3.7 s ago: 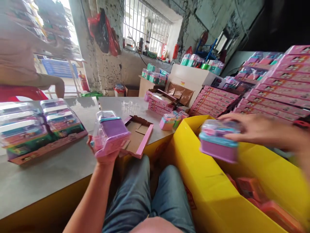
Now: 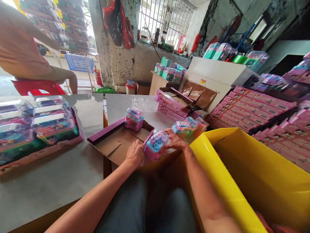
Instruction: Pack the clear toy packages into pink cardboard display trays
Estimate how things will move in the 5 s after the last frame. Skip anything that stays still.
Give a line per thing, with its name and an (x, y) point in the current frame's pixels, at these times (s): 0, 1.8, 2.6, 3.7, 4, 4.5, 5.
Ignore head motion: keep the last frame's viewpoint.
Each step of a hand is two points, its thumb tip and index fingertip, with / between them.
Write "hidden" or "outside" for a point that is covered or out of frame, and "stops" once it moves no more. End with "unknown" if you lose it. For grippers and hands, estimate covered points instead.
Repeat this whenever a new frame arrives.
pink cardboard display tray: (121, 140) (136, 157) stops
purple toy package with clear lid: (134, 118) (142, 128) (133, 129) (129, 130) stops
purple toy package with clear lid: (157, 144) (164, 127) (155, 131) (147, 132) (144, 133) (150, 131) (148, 130)
left hand: (140, 148)/(143, 151) (147, 130)/(151, 115) (140, 130)/(144, 116) (136, 131)/(145, 117) (137, 129)/(145, 116) (138, 130)/(145, 116) (138, 127)/(144, 115)
right hand: (163, 148)/(161, 134) (162, 137)/(174, 120) (155, 136)/(167, 118) (144, 142)/(142, 134) (137, 129)/(140, 128) (141, 138)/(141, 130) (145, 136)/(144, 123)

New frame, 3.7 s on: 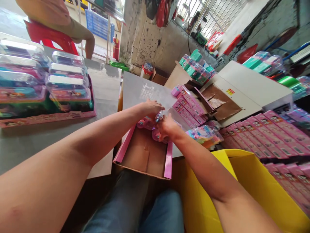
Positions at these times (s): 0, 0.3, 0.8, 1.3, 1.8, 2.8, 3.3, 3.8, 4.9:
pink cardboard display tray: (145, 151) (145, 151) (145, 151) (145, 151) (149, 144) (150, 144) (147, 143) (151, 146) (151, 146)
purple toy package with clear lid: (146, 120) (146, 122) (146, 123) (147, 122) (151, 116) stops
purple toy package with clear lid: (161, 128) (162, 129) (166, 128) (165, 127) (165, 126) (168, 124) (166, 120) stops
left hand: (153, 124)/(165, 111) (155, 122)/(166, 111) (155, 124)/(166, 110) (157, 121)/(165, 109) (171, 171)/(167, 157) (170, 171)/(168, 159) (169, 172)/(167, 160) (154, 121)/(149, 111) (154, 119)/(160, 107)
right hand: (156, 138)/(156, 128) (156, 123)/(159, 122) (155, 133)/(157, 124) (161, 132)/(164, 118) (161, 133)/(169, 116) (159, 137)/(161, 135) (157, 132)/(156, 130) (175, 123)/(182, 124) (166, 107)/(166, 109)

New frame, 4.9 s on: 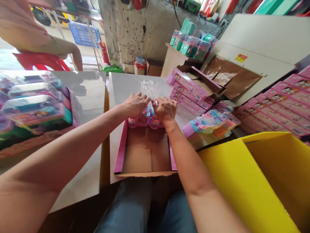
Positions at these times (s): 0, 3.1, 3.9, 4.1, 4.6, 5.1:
purple toy package with clear lid: (139, 115) hidden (169, 131) hidden hidden hidden
left hand: (143, 117)/(148, 102) outside outside unknown

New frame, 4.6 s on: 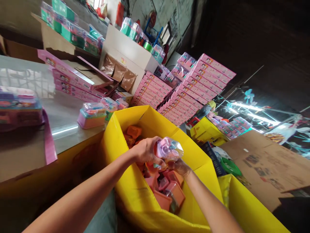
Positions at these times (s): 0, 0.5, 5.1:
pink toy package with clear lid: (167, 152) (163, 143) hidden
left hand: (163, 165)/(163, 144) (162, 154)/(155, 125) outside/(4, 172)
right hand: (168, 166)/(163, 157) (162, 157)/(166, 142) unknown

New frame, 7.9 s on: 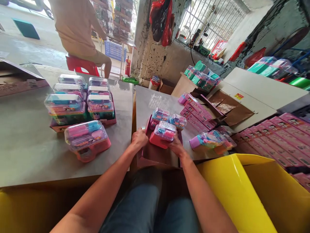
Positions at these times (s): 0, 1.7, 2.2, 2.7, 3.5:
pink cardboard display tray: (157, 152) (178, 156) stops
pink toy package with clear lid: (88, 140) outside (185, 139) (179, 138) (179, 135)
pink toy package with clear lid: (163, 134) (180, 138) (162, 129) (160, 128) (160, 128)
left hand: (145, 136)/(146, 136) (215, 212)/(224, 178) (175, 138)/(177, 134) (169, 133)/(172, 125) (169, 134)/(171, 125)

